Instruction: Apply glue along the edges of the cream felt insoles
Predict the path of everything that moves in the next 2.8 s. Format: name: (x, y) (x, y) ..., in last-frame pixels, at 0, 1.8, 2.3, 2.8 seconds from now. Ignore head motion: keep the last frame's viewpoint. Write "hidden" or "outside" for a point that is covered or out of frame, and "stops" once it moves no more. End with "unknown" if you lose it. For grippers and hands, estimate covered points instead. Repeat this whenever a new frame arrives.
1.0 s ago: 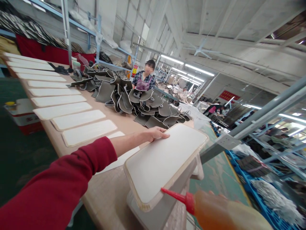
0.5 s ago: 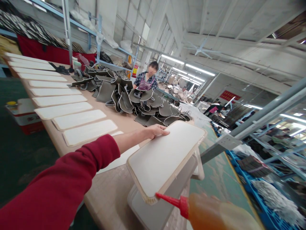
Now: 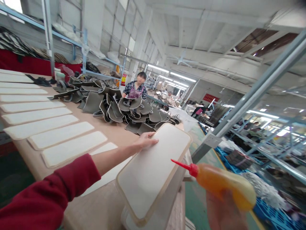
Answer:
amber glue bottle with red nozzle: hidden hidden (223, 215) (236, 210)

